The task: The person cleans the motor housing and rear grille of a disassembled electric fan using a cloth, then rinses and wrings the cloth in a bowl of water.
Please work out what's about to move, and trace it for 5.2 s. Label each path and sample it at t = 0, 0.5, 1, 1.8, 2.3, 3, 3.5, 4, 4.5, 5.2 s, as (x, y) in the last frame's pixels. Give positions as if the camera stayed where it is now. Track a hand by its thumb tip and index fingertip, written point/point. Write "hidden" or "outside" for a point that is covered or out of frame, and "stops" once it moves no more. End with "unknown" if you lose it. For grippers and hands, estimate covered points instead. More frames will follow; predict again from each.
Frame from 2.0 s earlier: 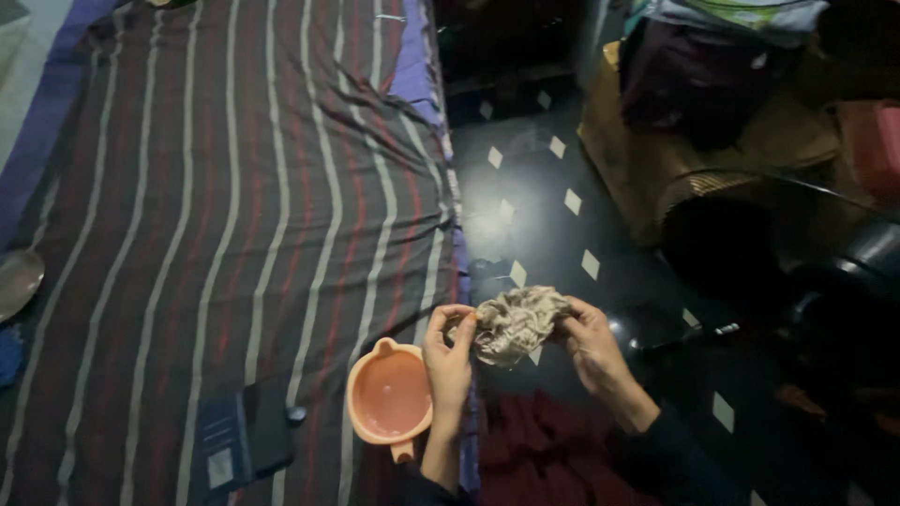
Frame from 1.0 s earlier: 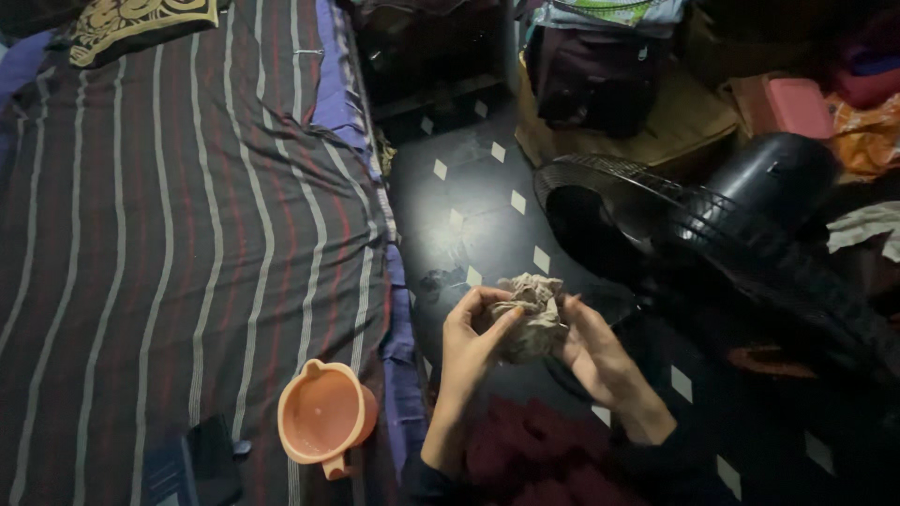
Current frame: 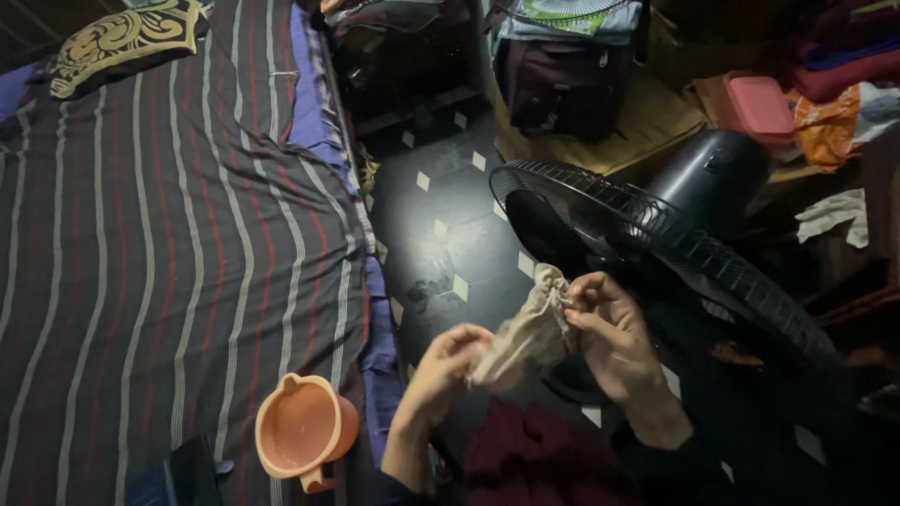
beige cleaning cloth: (532, 332) (519, 316) (490, 279) (605, 186) (619, 208) (583, 170) (661, 216) (673, 208) (616, 175) (620, 197)
black pedestal fan with rear grille: (668, 232) (668, 232) (668, 232) (683, 270) (675, 285) (673, 278) (675, 289) (681, 282) (676, 287) (675, 288)
left hand: (486, 350)/(493, 338) (493, 341)/(499, 329) (457, 295)/(437, 253) (591, 188)/(622, 145) (593, 208)/(609, 200) (561, 144)/(562, 176) (631, 230)/(651, 231) (619, 215)/(654, 220) (582, 146)/(608, 164) (606, 205)/(638, 205)
right hand: (570, 317)/(576, 296) (572, 321)/(567, 291) (576, 329)/(568, 291) (619, 256)/(634, 252) (653, 276)/(644, 275) (672, 287)/(662, 280) (656, 290)/(660, 292) (653, 298)/(656, 299) (659, 298)/(663, 299) (664, 309)/(680, 309)

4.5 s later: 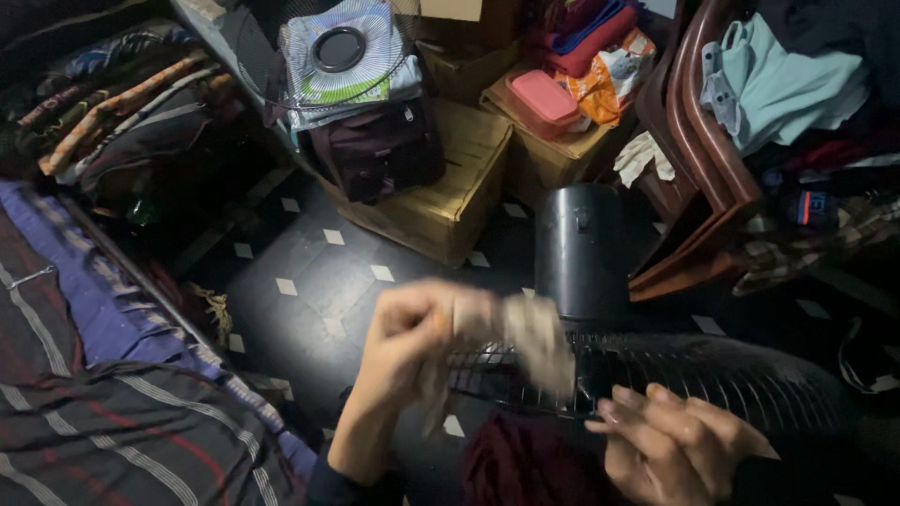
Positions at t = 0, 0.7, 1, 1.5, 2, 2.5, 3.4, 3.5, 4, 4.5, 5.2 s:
beige cleaning cloth: (513, 337) (523, 340) (507, 366) (483, 301) (491, 339) (461, 374) (529, 341) (528, 349) (555, 411) (698, 328) (717, 365)
black pedestal fan with rear grille: (591, 335) (589, 338) (587, 339) (586, 343) (585, 341) (584, 338) (586, 330) (589, 331) (589, 335) (600, 317) (608, 344)
left hand: (465, 327)/(496, 320) (517, 360)/(543, 336) (493, 404)/(525, 378) (458, 295)/(495, 286) (485, 341)/(512, 330) (456, 417)/(475, 387) (539, 401)/(547, 345) (525, 402)/(543, 366) (514, 444)/(542, 421) (810, 440)/(777, 334) (722, 447)/(768, 425)
right hand: (608, 408)/(611, 405) (621, 422)/(634, 414) (624, 419)/(636, 408) (632, 432)/(650, 415) (644, 416)/(660, 406) (645, 416)/(662, 404) (630, 412)/(642, 393) (629, 414)/(643, 390) (647, 404)/(646, 397) (810, 398)/(776, 339) (739, 397)/(717, 340)

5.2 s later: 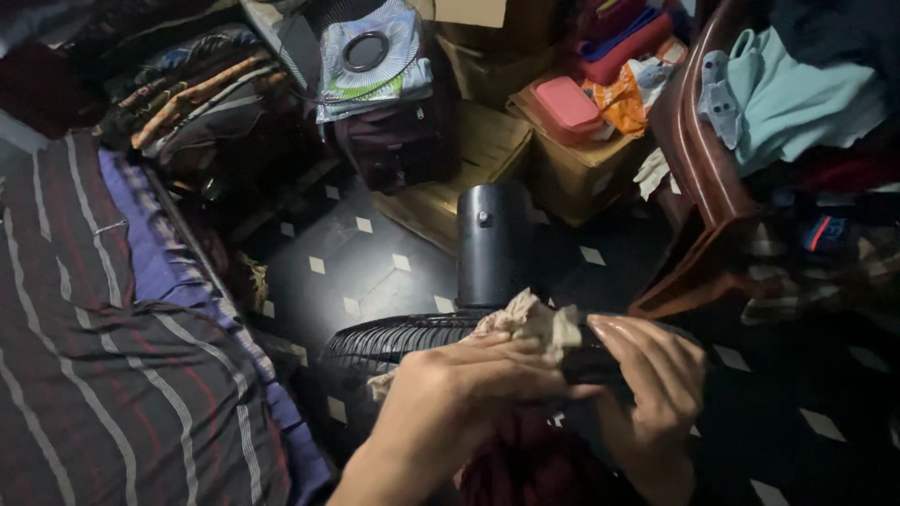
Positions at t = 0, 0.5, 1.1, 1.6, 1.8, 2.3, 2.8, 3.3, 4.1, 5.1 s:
beige cleaning cloth: (532, 326) (586, 319) (574, 317) (611, 357) (576, 367) (532, 392) (645, 349) (492, 361) (492, 366) (502, 377)
black pedestal fan with rear grille: (489, 312) (481, 291) (489, 313) (492, 308) (462, 315) (485, 307) (477, 311) (476, 318) (480, 322) (478, 332)
left hand: (523, 398)/(558, 381) (607, 331)/(598, 298) (602, 404)/(618, 351) (566, 408)/(636, 391) (650, 250)/(669, 220) (636, 387)/(600, 352) (629, 407)/(656, 403) (528, 285)/(521, 283) (544, 310)/(548, 313) (536, 319)/(557, 319)
right hand: (585, 371)/(598, 324) (620, 343)/(621, 314) (607, 339)/(609, 321) (609, 341)/(618, 316) (622, 342)/(645, 312) (609, 348)/(635, 314) (598, 337)/(634, 304) (609, 328)/(616, 312) (615, 329)/(606, 325) (613, 337)/(610, 322)

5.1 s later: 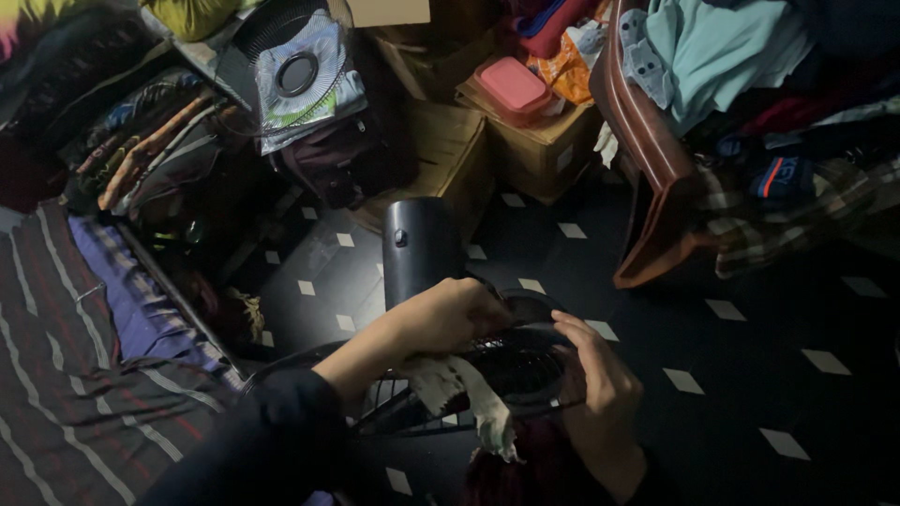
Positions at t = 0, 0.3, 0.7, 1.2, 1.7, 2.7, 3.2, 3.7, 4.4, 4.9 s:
beige cleaning cloth: (461, 391) (457, 399) (559, 342) (451, 393) (583, 335) (448, 322) (379, 346) (394, 342) (299, 420) (443, 373)
black pedestal fan with rear grille: (429, 351) (426, 308) (422, 331) (430, 354) (420, 340) (418, 342) (440, 344) (425, 344) (418, 349) (420, 341)
left hand: (488, 328)/(512, 323) (512, 345)/(555, 331) (527, 385)/(572, 373) (495, 326)/(514, 317) (552, 398)/(612, 355) (488, 434)/(481, 353) (336, 397)/(362, 355) (454, 409)/(424, 374) (178, 434)/(245, 398) (443, 438)/(464, 387)
right hand: (562, 337)/(563, 319) (564, 337)/(576, 315) (550, 349)/(599, 311) (554, 340)/(615, 310) (576, 320)/(626, 307) (552, 352)/(556, 312) (549, 347)/(557, 304) (517, 378)/(521, 330) (494, 425)/(509, 344) (495, 387)/(534, 346)

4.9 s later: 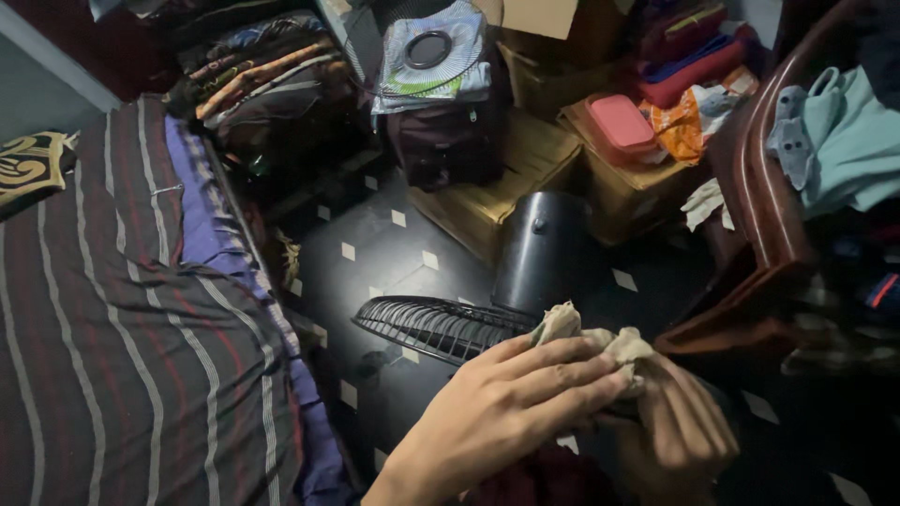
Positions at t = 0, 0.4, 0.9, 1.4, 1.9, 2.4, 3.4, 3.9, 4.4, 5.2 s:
beige cleaning cloth: (598, 349) (454, 324) (395, 305) (504, 328) (437, 305) (426, 292) (468, 291) (539, 316) (534, 322) (558, 337)
black pedestal fan with rear grille: (527, 320) (528, 329) (536, 325) (555, 325) (574, 333) (521, 318) (528, 319) (552, 320) (558, 325) (575, 344)
left hand: (581, 411)/(625, 366) (449, 371)/(471, 348) (386, 338)/(397, 307) (497, 365)/(512, 338) (406, 337)/(417, 314) (398, 310)/(407, 289) (454, 284)/(466, 287) (517, 314)/(544, 314) (533, 305)/(545, 320) (551, 324)/(565, 339)
right hand: (606, 383)/(643, 356) (623, 396)/(642, 359) (655, 398)/(672, 354) (706, 415)/(717, 381) (736, 415)/(763, 389) (519, 383)/(550, 351) (544, 372)/(562, 369) (555, 379)/(556, 370) (554, 398)/(555, 388) (583, 444)/(595, 425)

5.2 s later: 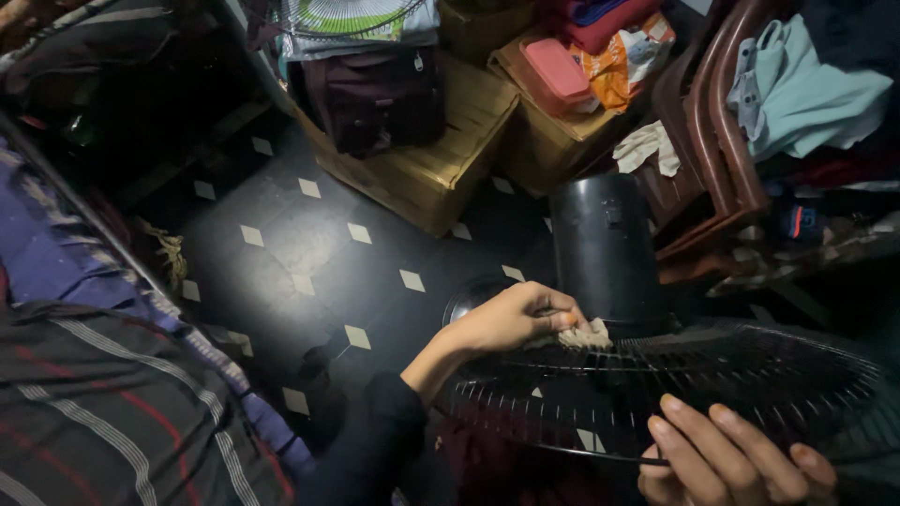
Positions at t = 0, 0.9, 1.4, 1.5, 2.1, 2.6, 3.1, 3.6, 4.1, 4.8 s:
beige cleaning cloth: (582, 335) (556, 331) (539, 336) (520, 333) (555, 317) (527, 325) (448, 322) (549, 316) (481, 331) (612, 326)
black pedestal fan with rear grille: (619, 344) (617, 355) (606, 350) (606, 350) (604, 355) (601, 352) (602, 346) (603, 349) (602, 347) (609, 354)
left hand: (577, 323)/(586, 333) (545, 313)/(558, 312) (522, 333)/(535, 334) (505, 340)/(522, 340) (534, 317)/(549, 313) (498, 325)/(520, 326) (424, 307)/(444, 311) (527, 316)/(544, 324) (461, 336)/(481, 338) (578, 325)/(601, 324)
right hand: (656, 450)/(661, 428) (661, 458)/(668, 433) (676, 440)/(672, 429) (677, 439)/(672, 429) (652, 435)/(651, 415) (656, 427)/(660, 401) (655, 407)/(653, 396) (654, 406)/(651, 387) (679, 420)/(662, 395) (659, 422)/(654, 406)

